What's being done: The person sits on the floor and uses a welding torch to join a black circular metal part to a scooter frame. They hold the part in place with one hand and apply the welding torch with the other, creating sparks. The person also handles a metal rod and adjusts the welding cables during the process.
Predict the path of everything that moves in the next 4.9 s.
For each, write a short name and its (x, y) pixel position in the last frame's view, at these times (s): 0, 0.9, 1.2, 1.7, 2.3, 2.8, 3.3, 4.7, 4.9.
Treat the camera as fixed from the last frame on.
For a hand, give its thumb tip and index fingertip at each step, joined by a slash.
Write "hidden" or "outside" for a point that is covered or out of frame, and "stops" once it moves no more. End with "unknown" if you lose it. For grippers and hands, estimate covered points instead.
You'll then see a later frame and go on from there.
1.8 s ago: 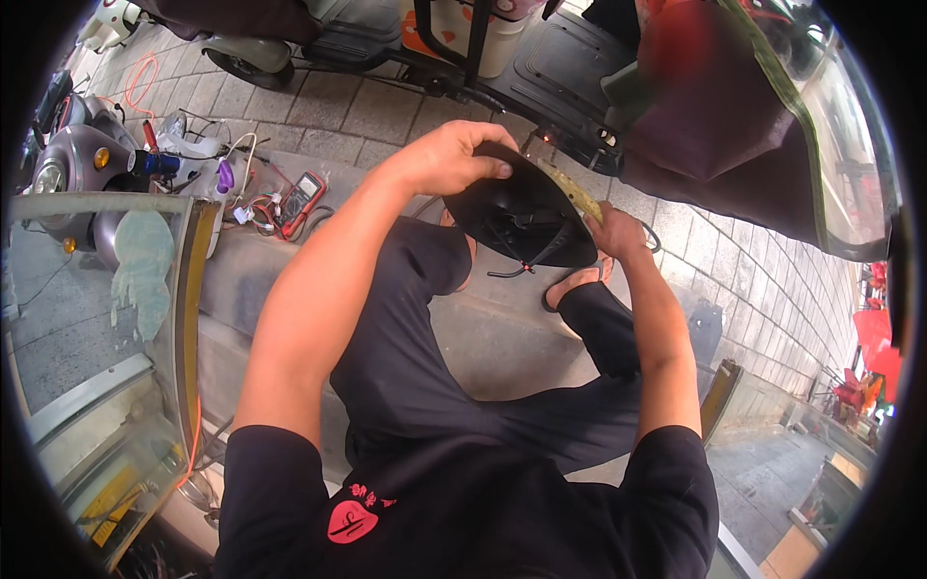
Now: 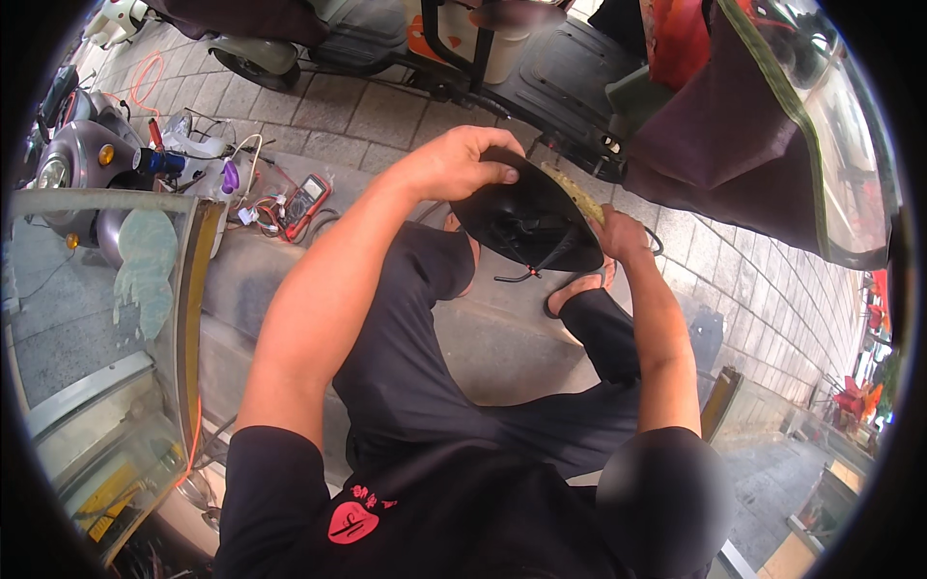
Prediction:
yellow welding electrode holder with cable: (587, 204) (593, 206) (596, 212) (587, 217) (582, 207) (589, 211) (587, 223) stops
right hand: (592, 220)/(606, 215) (592, 219)/(608, 215) (593, 223)/(607, 221) (592, 234)/(606, 227) (586, 223)/(601, 219) (585, 224)/(600, 214) (578, 238)/(593, 229) (585, 242)/(586, 228) (577, 250)/(580, 235)

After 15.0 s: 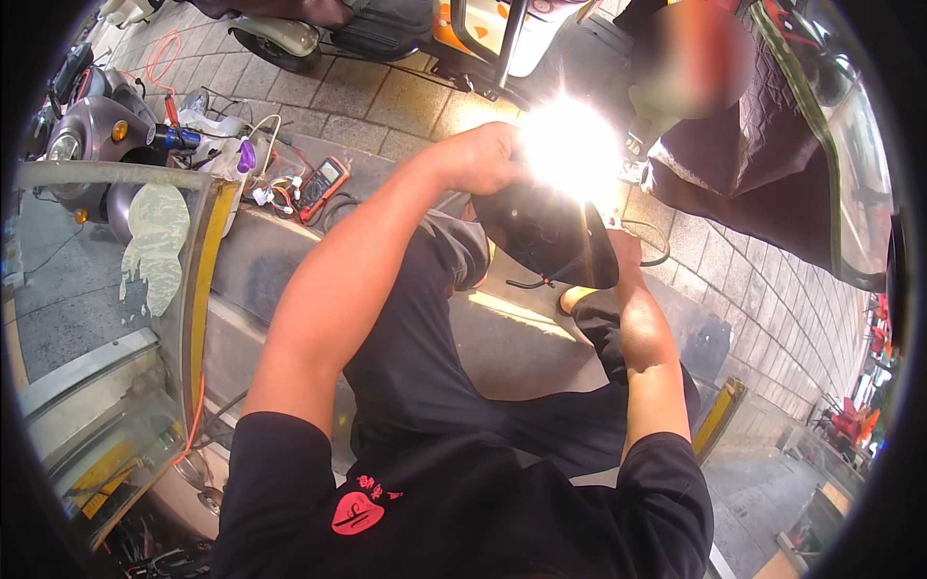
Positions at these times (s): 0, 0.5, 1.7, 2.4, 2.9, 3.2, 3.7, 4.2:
yellow welding electrode holder with cable: (611, 219) (595, 227) (591, 213) (601, 226) (592, 219) (593, 217) (591, 215) hidden

